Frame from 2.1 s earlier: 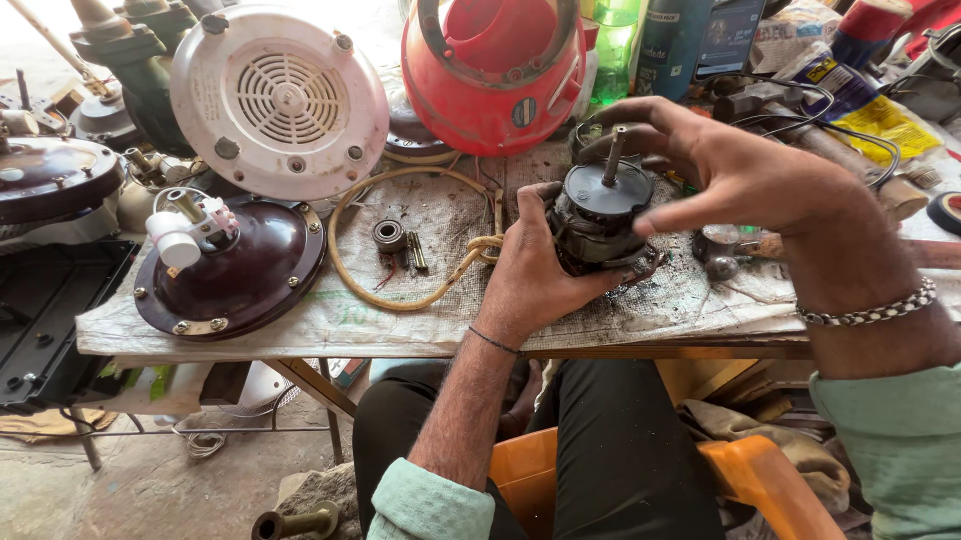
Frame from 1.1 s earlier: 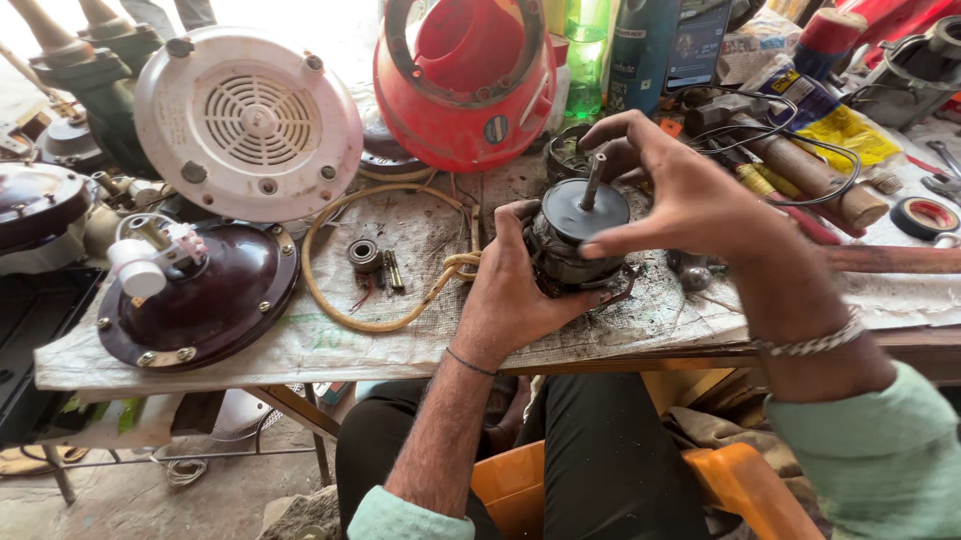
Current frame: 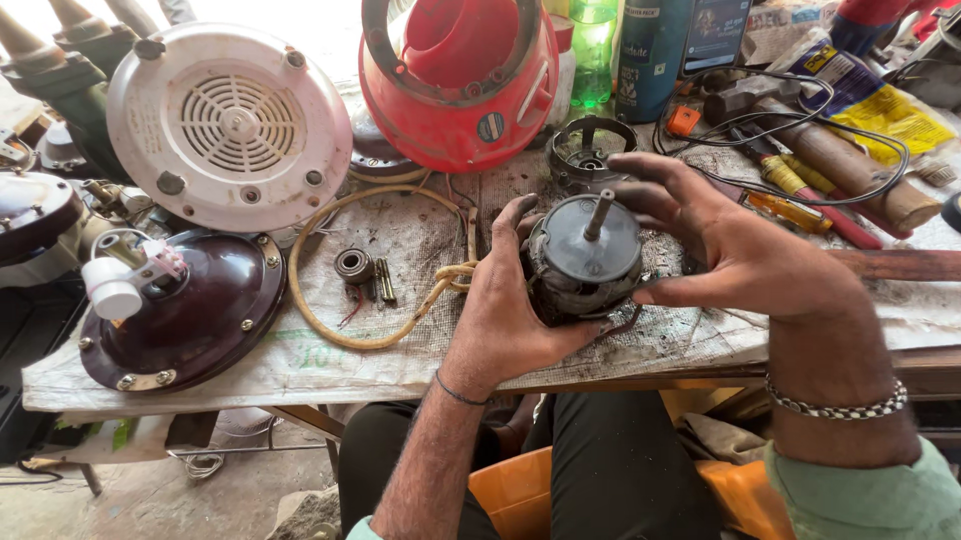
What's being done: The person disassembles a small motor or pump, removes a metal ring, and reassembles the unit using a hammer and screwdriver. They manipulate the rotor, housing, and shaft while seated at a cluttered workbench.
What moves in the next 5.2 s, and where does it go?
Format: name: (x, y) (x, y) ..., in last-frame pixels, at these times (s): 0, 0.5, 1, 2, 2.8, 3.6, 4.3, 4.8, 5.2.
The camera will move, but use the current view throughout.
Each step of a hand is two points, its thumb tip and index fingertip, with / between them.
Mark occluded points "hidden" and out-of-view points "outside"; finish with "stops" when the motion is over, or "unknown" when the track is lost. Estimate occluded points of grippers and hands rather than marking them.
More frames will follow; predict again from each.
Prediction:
small electric motor with dark disc and shaft: (584, 260) (579, 264) (579, 262) (574, 280) (570, 277) (568, 271) (566, 267) (567, 265) (560, 260)
left hand: (598, 324)/(526, 191) (596, 329)/(523, 191) (595, 330)/(538, 201) (585, 347)/(554, 219) (582, 344)/(548, 217) (583, 335)/(528, 200) (582, 330)/(524, 192) (584, 334)/(525, 194) (587, 327)/(511, 192)
right hand: (644, 306)/(613, 164) (612, 313)/(596, 189) (612, 314)/(594, 185) (607, 347)/(581, 194) (608, 338)/(581, 193) (603, 326)/(576, 190) (603, 321)/(577, 186) (600, 319)/(576, 188) (596, 311)/(579, 175)

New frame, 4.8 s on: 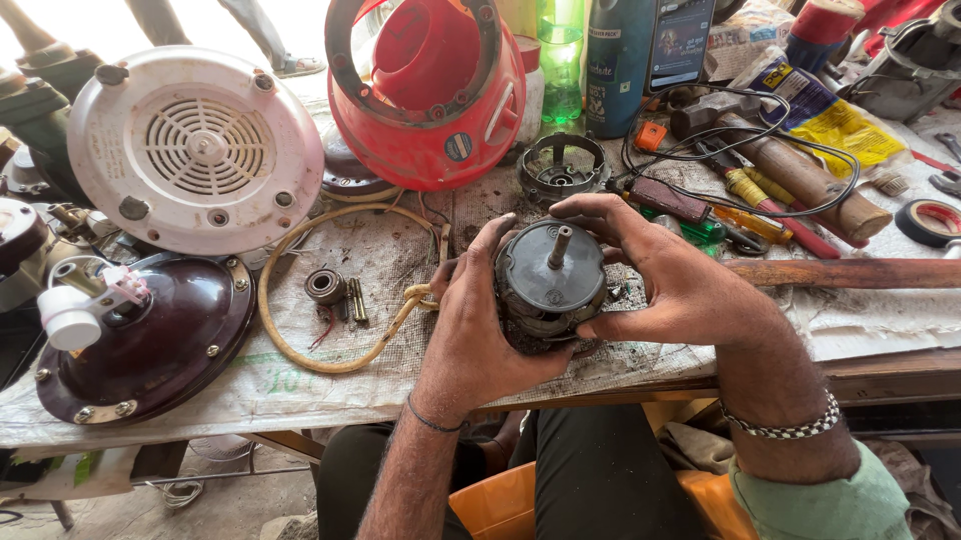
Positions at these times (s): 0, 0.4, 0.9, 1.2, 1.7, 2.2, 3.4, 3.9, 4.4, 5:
left hand: (570, 350)/(506, 215) (572, 343)/(493, 213) (581, 340)/(511, 225) (570, 344)/(509, 226) (573, 345)/(510, 227) (579, 344)/(503, 219) (570, 336)/(510, 225) stops
right hand: (584, 336)/(556, 208) (579, 328)/(558, 197) (577, 315)/(578, 186) (547, 320)/(577, 195) (542, 323)/(581, 190) (546, 339)/(578, 185) (566, 332)/(560, 196) (560, 317)/(561, 199) (570, 312)/(574, 192) (568, 313)/(570, 193)

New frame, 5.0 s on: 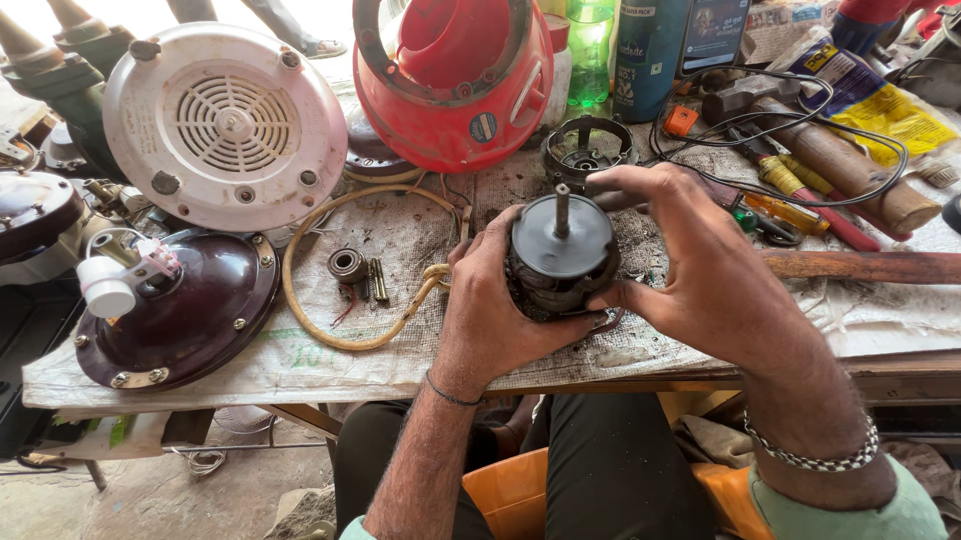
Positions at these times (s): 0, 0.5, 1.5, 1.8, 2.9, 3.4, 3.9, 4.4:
left hand: (597, 314)/(535, 204) (595, 311)/(536, 204) (596, 316)/(530, 202) (594, 320)/(532, 203) (597, 308)/(517, 195) (598, 311)/(516, 188) stops
right hand: (593, 297)/(601, 175) (586, 296)/(601, 171) (587, 314)/(594, 157) (588, 319)/(595, 173) (577, 259)/(538, 102) (570, 272)/(493, 102) (567, 253)/(544, 51) (574, 247)/(577, 84)

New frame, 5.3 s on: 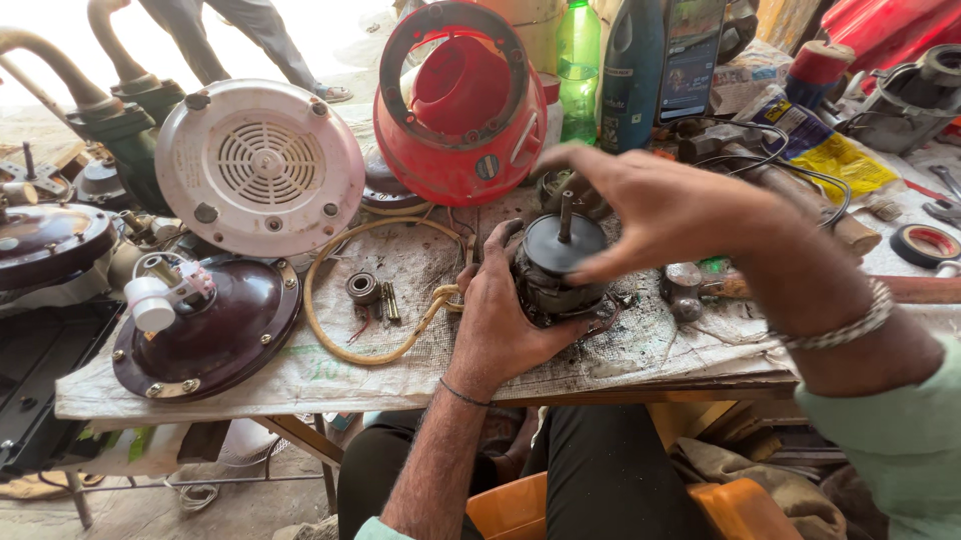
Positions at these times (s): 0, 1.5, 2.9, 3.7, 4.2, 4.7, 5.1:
round cast metal motor end bracket: (572, 192) (590, 192) (699, 188) (642, 231) stops
right hand: (553, 286)/(521, 162) (589, 163)/(600, 161) (738, 219)/(718, 175) (638, 239)/(695, 199) (593, 283)/(587, 238) (589, 279)/(584, 237) (693, 203)/(695, 173)

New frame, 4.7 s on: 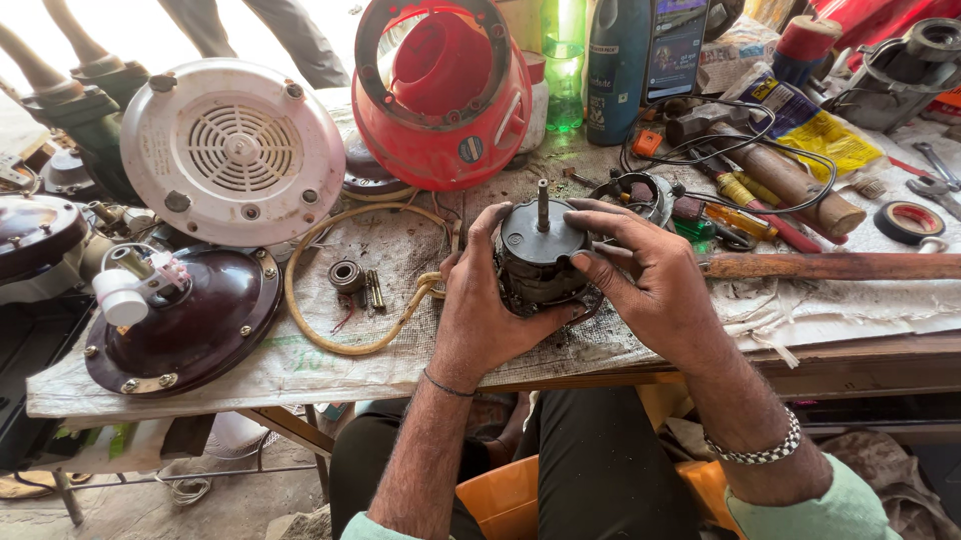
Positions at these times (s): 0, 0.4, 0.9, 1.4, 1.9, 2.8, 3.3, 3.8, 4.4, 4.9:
round cast metal motor end bracket: (631, 201) (631, 201) (620, 218) (686, 150) (647, 158) (548, 202) (556, 208) (553, 217) (546, 217) (543, 211)
left hand: (577, 313)/(504, 205) (574, 314)/(501, 206) (573, 313)/(501, 204) (578, 314)/(499, 204) (579, 312)/(500, 204) (577, 309)/(475, 190) (578, 309)/(457, 186) (579, 307)/(467, 185) (575, 304)/(462, 186) (572, 303)/(459, 186)
right hand: (578, 260)/(572, 218) (682, 181)/(684, 151) (645, 221)/(663, 203) (757, 182)/(750, 154) (674, 223)/(689, 189) (627, 209)/(613, 196) (640, 214)/(625, 195) (643, 219)/(613, 192) (547, 248)/(566, 169) (550, 239)/(553, 154)

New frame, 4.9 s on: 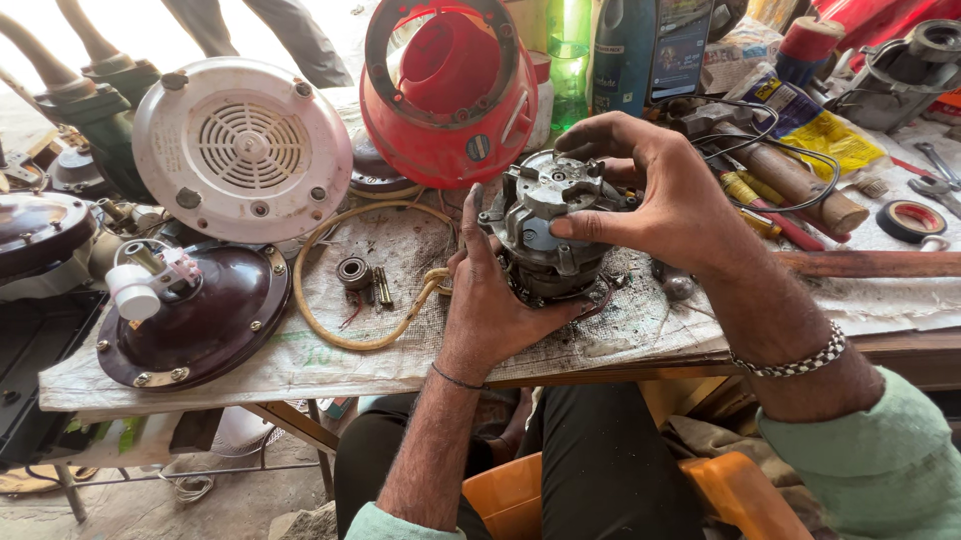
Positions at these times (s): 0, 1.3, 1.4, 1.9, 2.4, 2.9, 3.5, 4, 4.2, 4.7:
left hand: (579, 299)/(466, 182) (589, 294)/(466, 171) (588, 293)/(464, 172) (586, 294)/(457, 170) (586, 295)/(460, 170) (583, 296)/(465, 173) (592, 299)/(506, 190) stops
right hand: (557, 234)/(561, 150) (585, 229)/(538, 156) (583, 229)/(537, 156) (575, 256)/(536, 156) (553, 264)/(526, 170) (528, 253)/(522, 181) (535, 240)/(531, 175) (750, 219)/(740, 199) (764, 230)/(757, 203) (749, 214)/(758, 192)

